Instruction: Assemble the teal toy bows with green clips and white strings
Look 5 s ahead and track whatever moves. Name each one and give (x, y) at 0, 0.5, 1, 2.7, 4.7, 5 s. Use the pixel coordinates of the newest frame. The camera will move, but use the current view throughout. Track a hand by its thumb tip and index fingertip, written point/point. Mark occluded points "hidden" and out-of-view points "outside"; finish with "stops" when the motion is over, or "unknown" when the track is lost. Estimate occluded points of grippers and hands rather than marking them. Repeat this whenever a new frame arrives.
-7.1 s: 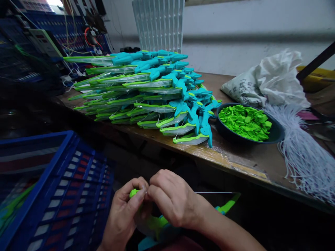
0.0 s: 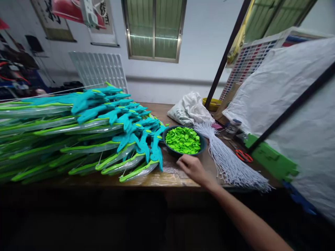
teal toy bow with green limbs: hidden hidden (20, 193) outside (98, 236) (102, 230)
green plastic clip: hidden hidden hidden outside (100, 234) (109, 218)

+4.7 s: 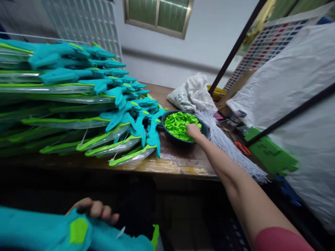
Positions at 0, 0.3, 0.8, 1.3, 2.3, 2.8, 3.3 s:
teal toy bow with green limbs: (76, 232) (82, 225) (88, 223) (90, 240) outside outside (77, 216)
green plastic clip: (79, 230) (92, 211) hidden hidden hidden hidden hidden
green plastic clip: hidden hidden (90, 244) outside outside outside (72, 224)
left hand: (79, 204)/(83, 208) (69, 229)/(82, 205) (94, 232)/(94, 214) outside/(94, 228) outside/(90, 236) unknown
right hand: (183, 130)/(186, 128) (185, 125)/(183, 125) (99, 234)/(96, 237) (105, 233)/(104, 235) outside/(94, 233) outside/(108, 220) (213, 163)/(216, 165)

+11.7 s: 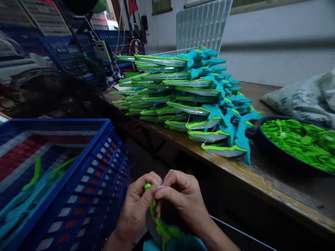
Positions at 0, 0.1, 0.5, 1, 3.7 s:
teal toy bow with green limbs: (175, 243) (175, 242) (173, 236) (217, 246) (239, 158)
white string: (238, 231) (241, 232) (247, 236) (246, 235) (174, 128)
left hand: (155, 183)/(158, 193) (156, 181)/(157, 193) (161, 183)/(161, 189) (161, 183)/(159, 189) (9, 149)/(31, 164)
right hand: (155, 190)/(166, 197) (158, 190)/(164, 198) (168, 188)/(163, 193) (168, 184)/(168, 192) (137, 198)/(135, 177)

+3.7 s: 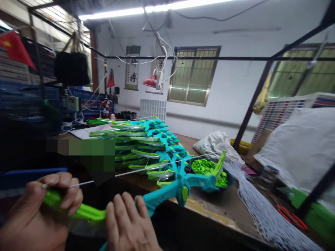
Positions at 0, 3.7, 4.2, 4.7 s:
teal toy bow with green limbs: (181, 188) (151, 125) stops
white string: (136, 171) (143, 120) stops

